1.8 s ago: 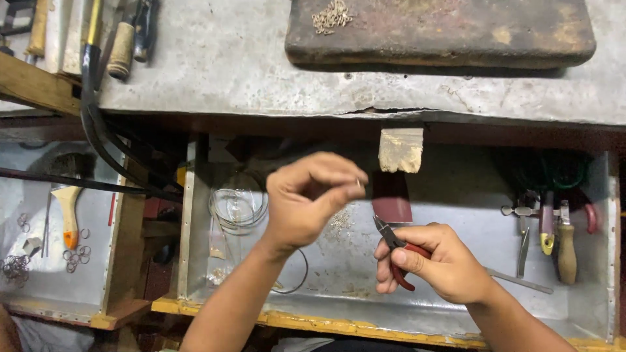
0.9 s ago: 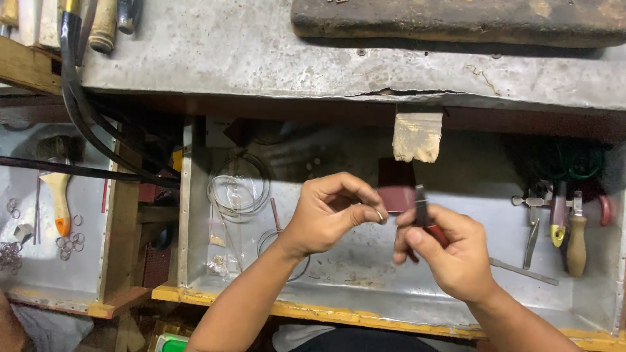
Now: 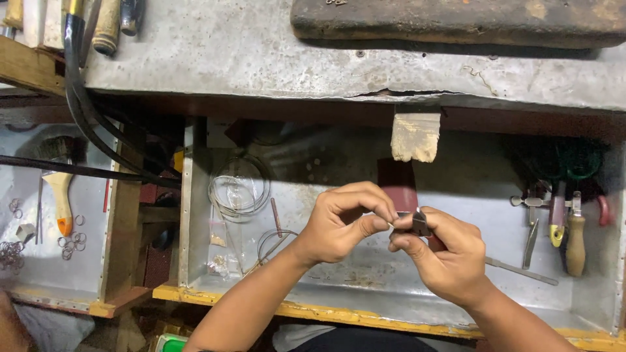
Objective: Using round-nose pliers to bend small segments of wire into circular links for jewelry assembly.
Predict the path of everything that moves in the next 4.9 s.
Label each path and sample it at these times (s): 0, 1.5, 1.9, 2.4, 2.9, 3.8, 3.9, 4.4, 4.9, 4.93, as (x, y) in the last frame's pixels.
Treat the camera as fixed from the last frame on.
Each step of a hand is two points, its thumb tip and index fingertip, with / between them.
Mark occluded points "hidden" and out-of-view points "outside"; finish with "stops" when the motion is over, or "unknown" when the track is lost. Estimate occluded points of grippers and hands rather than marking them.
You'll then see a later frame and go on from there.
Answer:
red-handled pliers: (423, 230) (395, 243) (394, 243) (393, 242) (393, 242) (412, 225) (412, 226) (415, 224) (398, 234) (396, 234)
small wire link: (390, 225) (370, 218) (370, 217) (369, 217) (369, 216) hidden hidden hidden hidden hidden
left hand: (389, 222)/(391, 222) (368, 213)/(369, 214) (368, 211)/(371, 213) (367, 208)/(369, 214) (366, 208)/(370, 212) (343, 117)/(343, 126) (315, 42)/(327, 46) outside (358, 197)/(361, 187) (360, 198)/(362, 190)
right hand: (398, 239)/(397, 225) (395, 255)/(375, 260) (396, 255)/(376, 259) (387, 252)/(385, 268) (389, 252)/(383, 265) (410, 237)/(394, 240) (410, 236)/(394, 241) (411, 234)/(396, 238) (394, 245)/(381, 247) (393, 246)/(380, 248)

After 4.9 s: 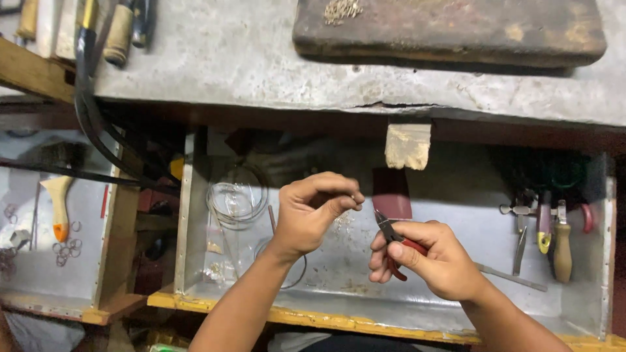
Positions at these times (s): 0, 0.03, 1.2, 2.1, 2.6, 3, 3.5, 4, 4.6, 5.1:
red-handled pliers: (392, 238) (391, 237) (387, 248) (388, 251) (387, 251) (385, 248) (384, 246) (385, 245) (404, 228) (405, 231)
small wire link: (354, 200) (358, 205) (364, 221) (365, 226) (364, 223) (364, 221) (363, 219) (364, 218) hidden hidden
left hand: (355, 201)/(357, 191) (357, 202)/(358, 194) (363, 217)/(364, 217) (362, 224)/(365, 223) (359, 220)/(365, 220) (361, 218)/(366, 218) (360, 214)/(365, 216) (361, 212)/(364, 215) (332, 209)/(330, 209) (332, 12)/(326, 22)
right hand: (389, 247)/(376, 250) (388, 248)/(375, 251) (386, 257)/(372, 266) (387, 263)/(385, 279) (386, 262)/(371, 270) (386, 258)/(372, 269) (382, 255)/(370, 261) (378, 254)/(381, 273) (403, 238)/(388, 245) (402, 240)/(388, 247)

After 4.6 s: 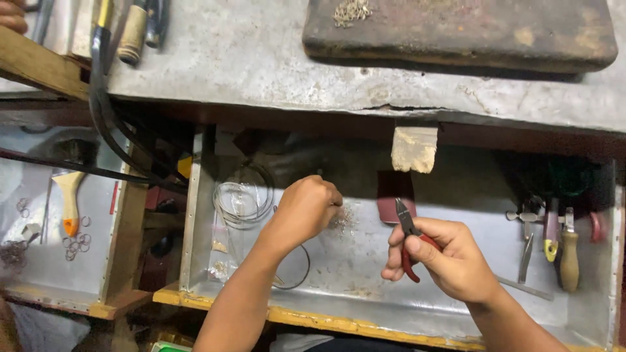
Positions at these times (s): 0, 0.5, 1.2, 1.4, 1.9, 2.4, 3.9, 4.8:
red-handled pliers: (409, 231) (410, 234) (412, 235) (415, 226) (416, 221) (412, 223) (389, 250) (388, 250)
small wire link: hidden hidden hidden (372, 212) (390, 225) (394, 236) (368, 223) (365, 225)
left hand: (337, 212)/(335, 211) (342, 17)/(336, 27) (329, 147)/(351, 157) (363, 206)/(368, 210) (382, 217)/(383, 222) (379, 222)/(394, 233) (364, 215)/(369, 217) (364, 210)/(370, 223)
right hand: (408, 241)/(393, 248) (407, 243)/(393, 250) (409, 244)/(393, 246) (405, 235)/(392, 226) (394, 234)/(397, 223) (399, 235)/(395, 238) (386, 259)/(367, 258) (384, 259)/(381, 275)

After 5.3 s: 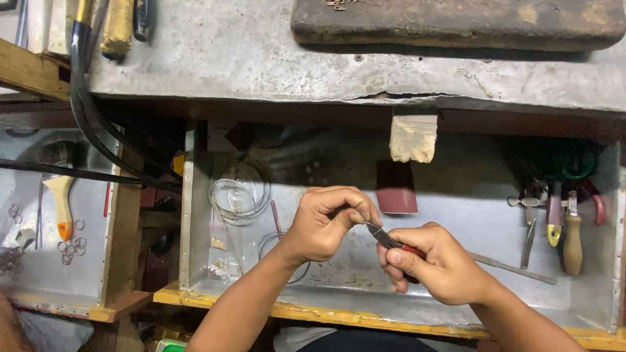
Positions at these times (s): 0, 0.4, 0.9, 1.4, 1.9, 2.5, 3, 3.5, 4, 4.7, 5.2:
red-handled pliers: (390, 244) (390, 243) (390, 245) (411, 230) (409, 234) (411, 231) (408, 230) (406, 231) (404, 232) (400, 232) (392, 237)
small wire link: hidden hidden hidden hidden hidden hidden hidden hidden (323, 79) (365, 190) (371, 205)
left hand: (365, 212)/(369, 222) (364, 210)/(369, 214) (366, 207)/(372, 220) (354, 213)/(359, 212) (322, 42)/(335, 48) outside outside (318, 45)/(329, 42) (308, 71)/(315, 71) (359, 180)/(369, 188) (366, 200)/(367, 198)
right hand: (385, 255)/(389, 272) (389, 255)/(373, 258) (385, 257)/(390, 275) (410, 240)/(392, 244) (408, 244)/(391, 248) (409, 240)/(390, 244) (407, 240)/(390, 243) (405, 242)/(388, 245) (403, 241)/(387, 245) (400, 243)/(384, 246) (392, 248)/(376, 250)

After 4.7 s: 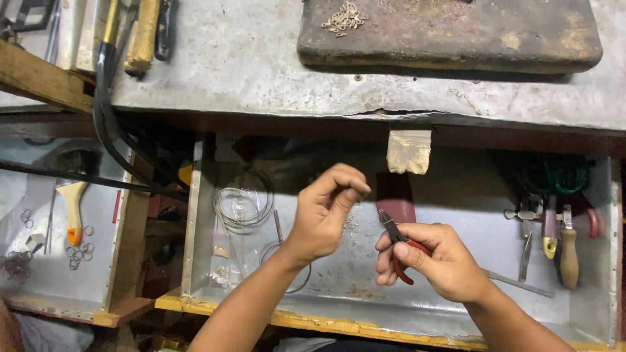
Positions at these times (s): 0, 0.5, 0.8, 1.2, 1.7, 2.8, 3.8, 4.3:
red-handled pliers: (396, 237) (388, 241) (388, 242) (387, 244) (386, 244) (412, 222) (407, 227) (389, 245)
small wire link: (362, 196) (368, 211) (370, 215) (367, 219) (367, 218) hidden hidden hidden
left hand: (356, 186)/(365, 193) (363, 206)/(364, 204) (364, 210)/(368, 211) (362, 211)/(370, 216) (362, 208)/(371, 215) (352, 208)/(357, 211) (312, 13)/(315, 21) (350, 202)/(358, 212)
right hand: (396, 247)/(381, 250) (388, 252)/(373, 255) (387, 253)/(373, 257) (387, 254)/(371, 259) (384, 254)/(373, 260) (408, 233)/(392, 232) (404, 237)/(388, 239) (388, 255)/(374, 260)

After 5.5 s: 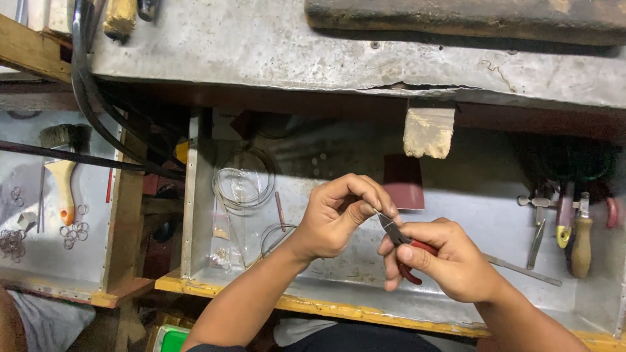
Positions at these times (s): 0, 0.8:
left hand: (371, 207)/(378, 208) (374, 208)/(374, 221)
right hand: (399, 250)/(381, 255) (392, 254)/(404, 278)

